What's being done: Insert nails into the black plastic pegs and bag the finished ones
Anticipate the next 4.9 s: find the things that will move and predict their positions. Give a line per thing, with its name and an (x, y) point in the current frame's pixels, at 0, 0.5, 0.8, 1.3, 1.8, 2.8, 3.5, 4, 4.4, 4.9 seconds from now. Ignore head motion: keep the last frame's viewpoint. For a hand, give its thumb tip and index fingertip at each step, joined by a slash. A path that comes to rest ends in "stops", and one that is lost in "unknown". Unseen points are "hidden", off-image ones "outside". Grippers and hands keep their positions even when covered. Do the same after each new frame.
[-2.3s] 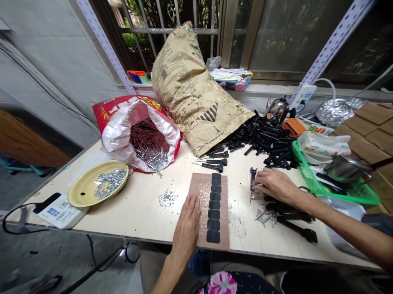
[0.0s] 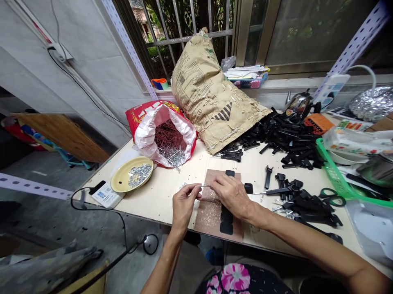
black plastic peg with nail: (230, 188) (232, 191) (227, 194) (247, 184) (250, 177) (278, 194) (281, 190) stops
black plastic peg with nail: (230, 157) (230, 157) (230, 157) (230, 157) (230, 157) (230, 157) (229, 158) (235, 163) (228, 182) (212, 193)
left hand: (200, 187)/(201, 185) (204, 188)/(206, 188) (208, 189)/(209, 189) (214, 192)/(214, 183) (212, 197)/(213, 186) (212, 198)/(212, 186) (177, 192)/(179, 190) (178, 198)/(180, 196) (177, 197)/(179, 197) (179, 189)/(180, 191)
right hand: (212, 188)/(210, 188) (214, 189)/(215, 191) (215, 191)/(218, 197) (235, 179)/(233, 180) (238, 188)/(238, 194) (262, 186)/(266, 189) (222, 161)/(221, 161) (227, 162)/(222, 160) (218, 179)/(212, 177) (198, 195)/(191, 191)

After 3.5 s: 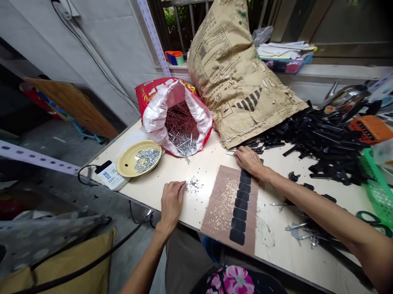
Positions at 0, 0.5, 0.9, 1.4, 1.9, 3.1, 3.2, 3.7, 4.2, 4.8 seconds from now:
black plastic peg with nail: (246, 155) (255, 164) (248, 186) (227, 197) (239, 197) (245, 201) (245, 201) (245, 202) (250, 205) (264, 200)
left hand: (185, 186)/(188, 183) (186, 192)/(188, 190) (185, 191)/(187, 191) (189, 186)/(190, 187) (209, 188)/(205, 186) (220, 191)/(218, 192) (220, 191)/(219, 192) (223, 192)/(221, 194) (230, 194)/(228, 196) (221, 189)/(225, 184)
right hand: (238, 157)/(236, 157) (247, 161)/(240, 157) (236, 182)/(228, 177) (212, 197)/(203, 190) (221, 194)/(214, 188) (229, 196)/(228, 196) (229, 196)/(228, 196) (230, 197)/(229, 200) (238, 199)/(236, 204) (251, 194)/(248, 193)

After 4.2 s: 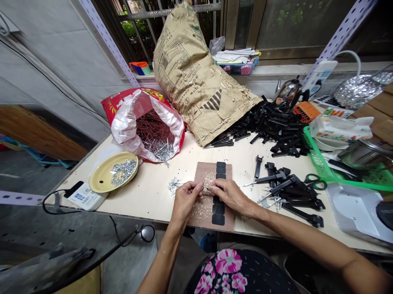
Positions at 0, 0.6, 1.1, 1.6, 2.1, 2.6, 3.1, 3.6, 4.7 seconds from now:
black plastic peg with nail: (223, 191) (233, 184) (239, 174) (234, 181) (235, 183) (233, 184) (233, 185) (237, 182) (242, 166)
left hand: (203, 185)/(203, 187) (195, 182)/(201, 179) (213, 179)/(214, 175) (216, 176)/(218, 182) (216, 178)/(218, 183) (216, 178)/(217, 181) (215, 178)/(216, 183) (216, 179)/(219, 185) (204, 179)/(208, 181)
right hand: (211, 188)/(211, 193) (222, 181)/(220, 181) (227, 172)/(227, 173) (225, 177)/(222, 178) (224, 180)/(222, 180) (222, 180)/(220, 184) (222, 183)/(220, 183) (227, 178)/(225, 179) (224, 181)/(222, 180)

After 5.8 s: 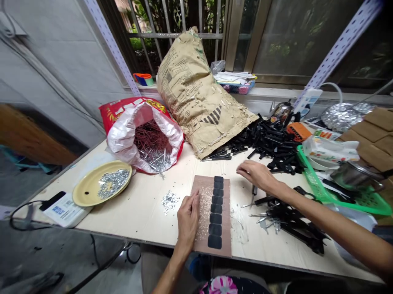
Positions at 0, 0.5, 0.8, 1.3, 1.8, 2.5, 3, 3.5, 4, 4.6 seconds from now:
black plastic peg with nail: (221, 157) (224, 164) (224, 166) (226, 183) (227, 208) (233, 211) (232, 212) (231, 213) (235, 210) (238, 212)
left hand: (198, 199)/(199, 190) (157, 212)/(159, 210) (166, 218)/(167, 215) (161, 220)/(158, 216) (168, 217)/(168, 219) (204, 206)/(201, 206) (205, 204)/(204, 205) (206, 204)/(206, 207) (206, 201)/(209, 205) (214, 206)/(215, 208)
right hand: (239, 171)/(239, 173) (214, 165)/(216, 165) (217, 165)/(215, 164) (220, 185)/(210, 178) (216, 208)/(207, 205) (216, 209)/(211, 209) (215, 209)/(212, 209) (215, 211)/(211, 209) (220, 208)/(217, 207) (222, 210)/(219, 210)

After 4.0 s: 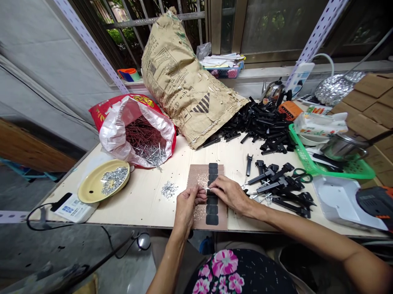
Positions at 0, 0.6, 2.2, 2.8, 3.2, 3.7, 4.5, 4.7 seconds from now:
black plastic peg with nail: (226, 190) (229, 192) (233, 192) (236, 193) (270, 167) (264, 167) (256, 166) (254, 166)
black plastic peg with nail: hidden hidden (213, 141) (213, 141) (213, 141) (214, 146) (216, 158) (213, 176)
left hand: (199, 185)/(203, 189) (207, 189)/(209, 191) (195, 184)/(196, 179) (194, 185)/(197, 180) (194, 185)/(195, 180) (183, 188)/(184, 182) (158, 202)/(161, 198) (158, 204)/(163, 203)
right hand: (212, 190)/(210, 190) (215, 192)/(212, 192) (220, 194)/(222, 199) (220, 191)/(219, 197) (255, 167)/(254, 171) (209, 149)/(209, 151) (214, 158)/(208, 156) (209, 176)/(202, 174)

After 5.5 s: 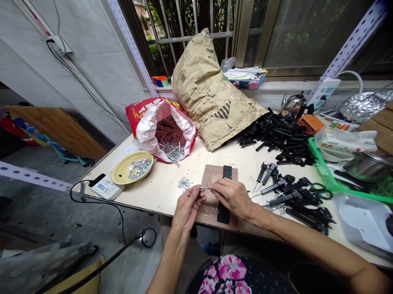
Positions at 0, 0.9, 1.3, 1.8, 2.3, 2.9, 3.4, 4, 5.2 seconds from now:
black plastic peg with nail: (225, 191) (232, 191) (244, 178) (248, 178) (247, 192) (249, 200) (272, 225) hidden hidden
bunch of black pegs with nails: (295, 200) (295, 200) (295, 200) (295, 200) (295, 200) (295, 200) (295, 200) (297, 190) (288, 178)
left hand: (201, 188)/(200, 188) (207, 185)/(207, 185) (208, 185)/(207, 181) (207, 184)/(205, 180) (207, 184)/(206, 180) (212, 187)/(212, 181) (217, 186)/(216, 179) (285, 171)/(258, 160) (286, 168)/(267, 173)
right hand: (214, 192)/(209, 192) (215, 188)/(214, 189) (230, 174)/(228, 175) (233, 183)/(232, 189) (228, 195)/(230, 199) (227, 197)/(229, 200) (242, 207)/(241, 210) (334, 213)/(340, 207) (300, 179)/(301, 179)

